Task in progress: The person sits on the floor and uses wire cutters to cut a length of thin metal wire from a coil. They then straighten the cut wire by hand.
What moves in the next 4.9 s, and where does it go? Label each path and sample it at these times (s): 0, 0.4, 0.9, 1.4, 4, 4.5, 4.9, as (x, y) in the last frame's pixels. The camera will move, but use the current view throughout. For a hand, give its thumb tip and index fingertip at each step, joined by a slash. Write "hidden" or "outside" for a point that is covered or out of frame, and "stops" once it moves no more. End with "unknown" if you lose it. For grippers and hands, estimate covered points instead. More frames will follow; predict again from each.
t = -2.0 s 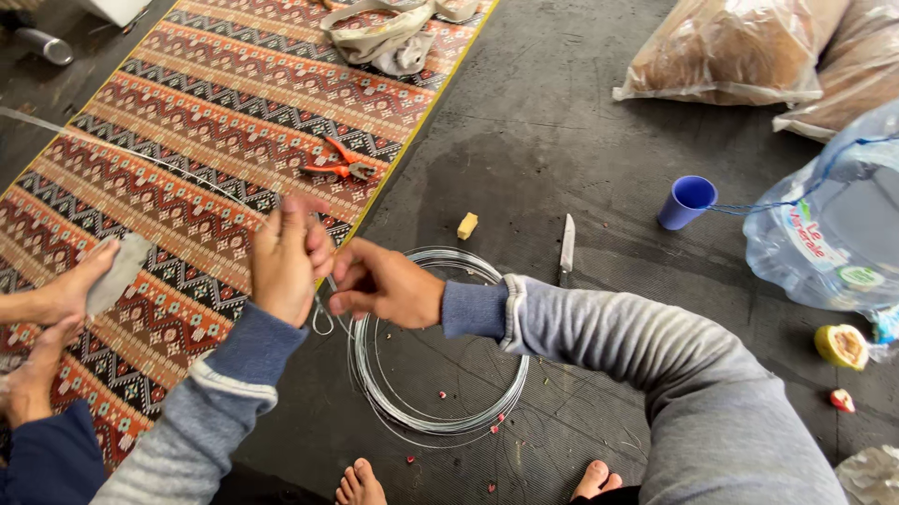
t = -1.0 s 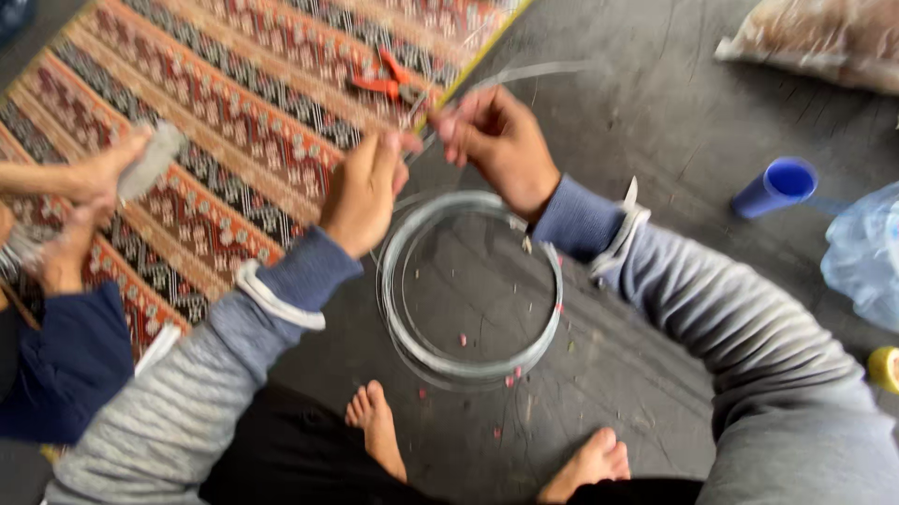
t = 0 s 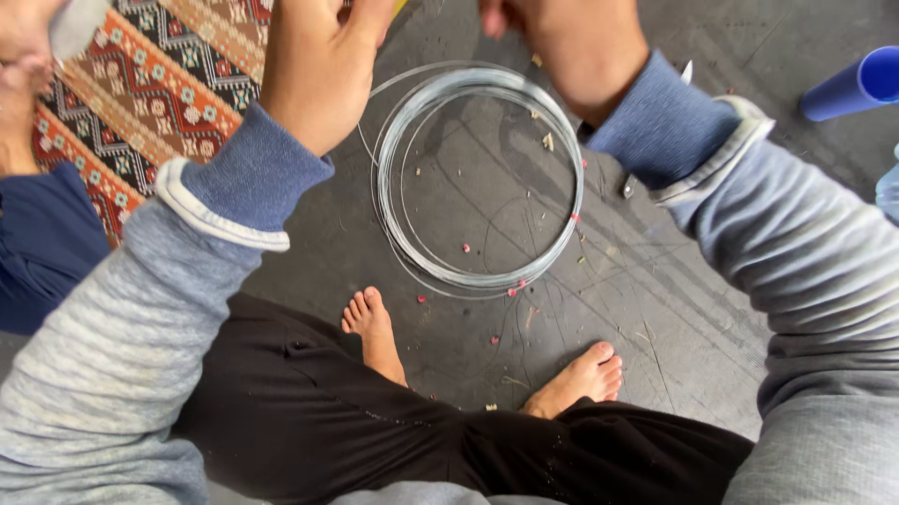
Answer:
bunch of thin cut wire strands: outside outside outside (470, 19) (355, 82) (272, 34) (304, 51)
left hand: outside/(394, 21) (442, 9)/(458, 43) (455, 15)/(484, 19) outside outside outside unknown
right hand: outside/(489, 4) outside outside outside (472, 209)/(459, 220) (489, 217)/(475, 219) (535, 200)/(521, 211)

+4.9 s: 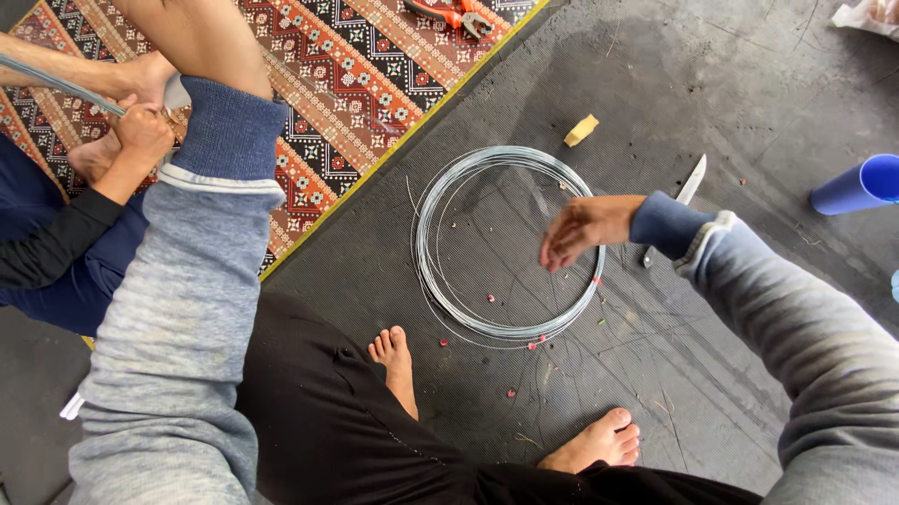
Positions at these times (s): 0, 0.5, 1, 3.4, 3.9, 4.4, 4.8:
bunch of thin cut wire strands: (379, 107) (410, 127) (455, 73) (412, 154) (425, 138) (478, 139) (557, 87)
right hand: (554, 251)/(541, 260) (488, 169)/(475, 173) (461, 168)/(450, 150) (450, 247)/(442, 241) (448, 195)/(437, 190) (513, 193)/(506, 191) (555, 112)/(546, 113)

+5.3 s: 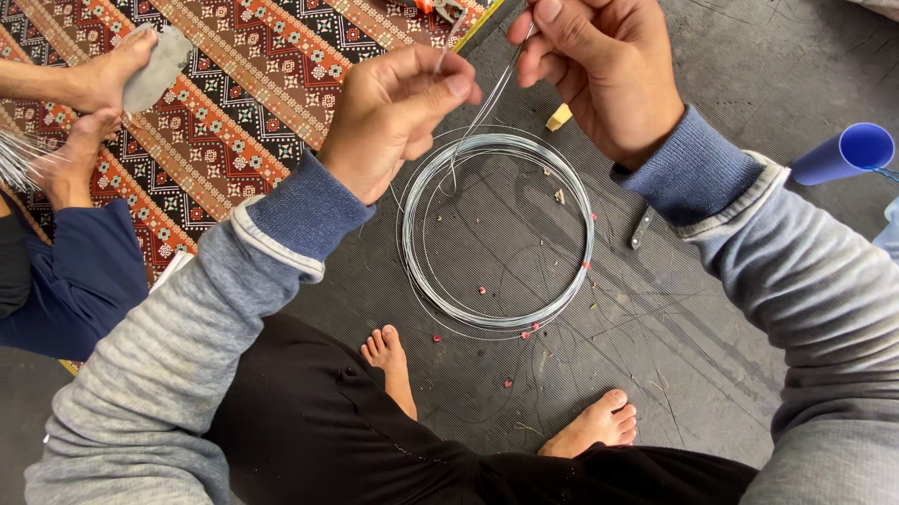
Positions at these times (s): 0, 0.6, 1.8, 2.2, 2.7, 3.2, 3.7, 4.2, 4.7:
bunch of thin cut wire strands: (517, 53) (522, 60) (496, 93) (458, 74) (451, 75) outside (498, 14) (532, 16) (523, 39)
left hand: (455, 84)/(465, 78) (473, 124)/(481, 121) (443, 154)/(446, 148) (435, 120)/(443, 122) (431, 114)/(442, 119) (416, 94)/(434, 97) (447, 100)/(468, 41) (463, 91)/(476, 55) (468, 84)/(483, 68)
right hand: outside/(533, 24) outside/(547, 21) outside (397, 327)/(379, 321) (451, 273)/(444, 267) outside (504, 44)/(503, 30) (562, 0)/outside (570, 9)/outside

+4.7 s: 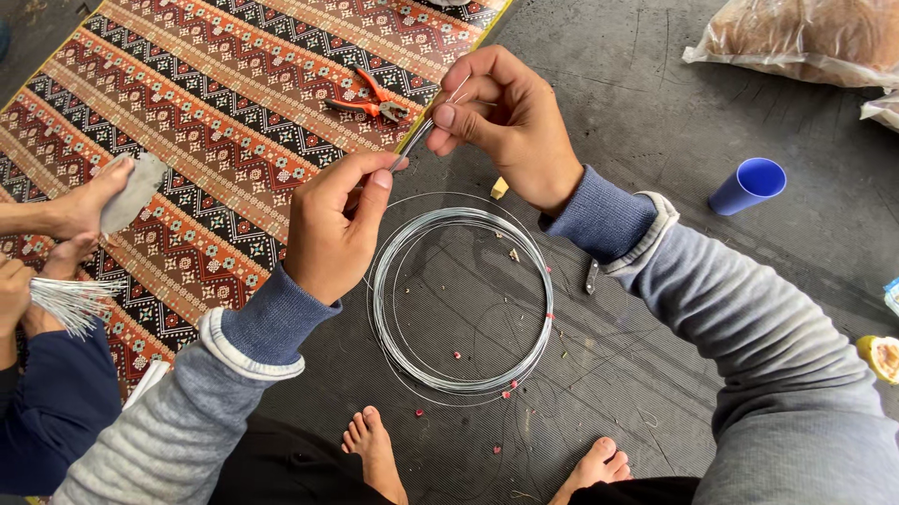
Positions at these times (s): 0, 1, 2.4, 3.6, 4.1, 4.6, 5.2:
bunch of thin cut wire strands: (420, 135) (417, 129) (407, 128) (355, 272) (414, 300) (406, 257) (416, 172)
left hand: (384, 171)/(395, 158) (397, 166)/(411, 149) (389, 156)/(408, 147) (372, 135)/(369, 173) (521, 381)/(524, 368) (530, 355)/(530, 339) (373, 136)/(380, 125)
right hand: (448, 111)/(451, 83) (443, 111)/(442, 100) (448, 113)/(434, 89) (370, 270)/(360, 264) (398, 285)/(392, 310) (426, 263)/(425, 276) (424, 184)/(427, 190)

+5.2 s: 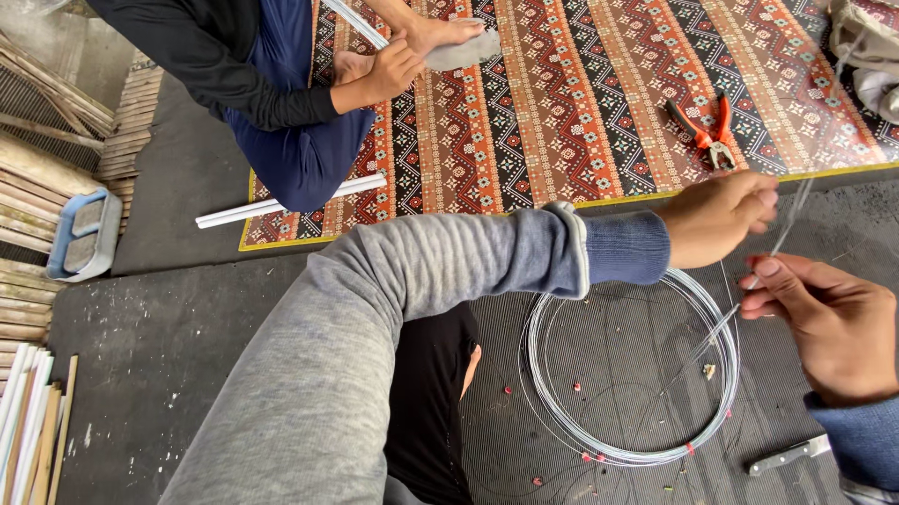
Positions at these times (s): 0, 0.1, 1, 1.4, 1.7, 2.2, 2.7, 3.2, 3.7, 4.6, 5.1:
bunch of thin cut wire strands: (774, 252) (767, 242) (666, 256) (667, 247) (687, 252) (689, 246) (700, 249) (665, 281) (713, 245) (764, 258) (681, 269)
left hand: (776, 186)/(784, 181) (777, 187)/(794, 185) (760, 145)/(792, 131) (751, 142)/(783, 144) (790, 146)/(831, 147) (795, 143)/(831, 140) (818, 163)/(838, 184) (829, 176)/(836, 167) (818, 180)/(811, 189) (848, 247)/(855, 247) (836, 267)/(836, 253)
right hand: (769, 270)/(755, 271) (756, 271)/(743, 267) (646, 309)/(634, 306) (630, 314)/(616, 305) (645, 320)/(632, 315) (645, 319)/(632, 311) (654, 316)/(645, 305) (650, 312)/(644, 304) (640, 307)/(645, 284) outside (843, 259)/(844, 236)

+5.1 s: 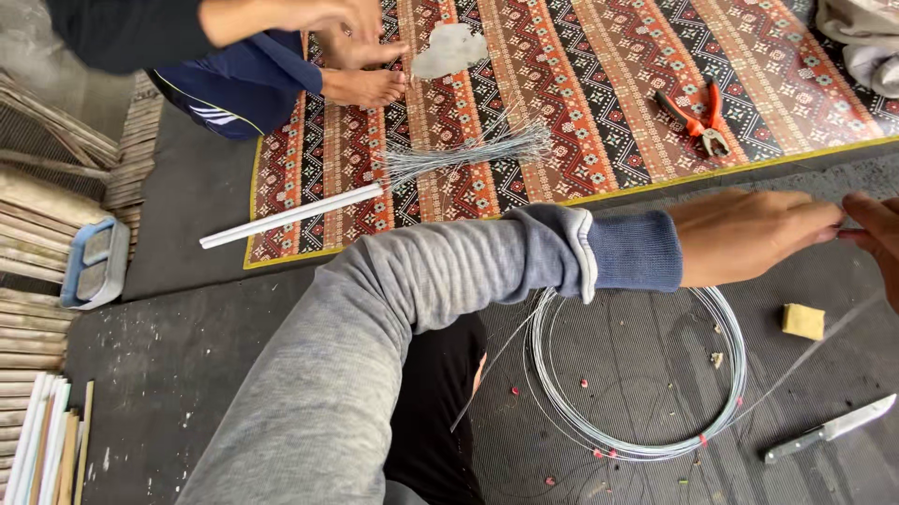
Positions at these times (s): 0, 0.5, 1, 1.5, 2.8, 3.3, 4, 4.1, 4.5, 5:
bunch of thin cut wire strands: (674, 260) (723, 247) (725, 221) (778, 230) (841, 212) (863, 186) (803, 185) (799, 192) (787, 219) (787, 230)
left hand: (827, 247)/(827, 232) (821, 225)/(831, 217) (817, 207)/(826, 202) (798, 230)/(814, 212) (820, 198)/(844, 179) (856, 173)/(876, 156) (812, 155)/(837, 144) (813, 156)/(838, 151) (842, 158)/(888, 153) (852, 164)/(898, 158)
right hand: (843, 234)/(840, 211) outside outside outside outside outside outside outside (861, 191)/(877, 191) (835, 205)/(870, 183)

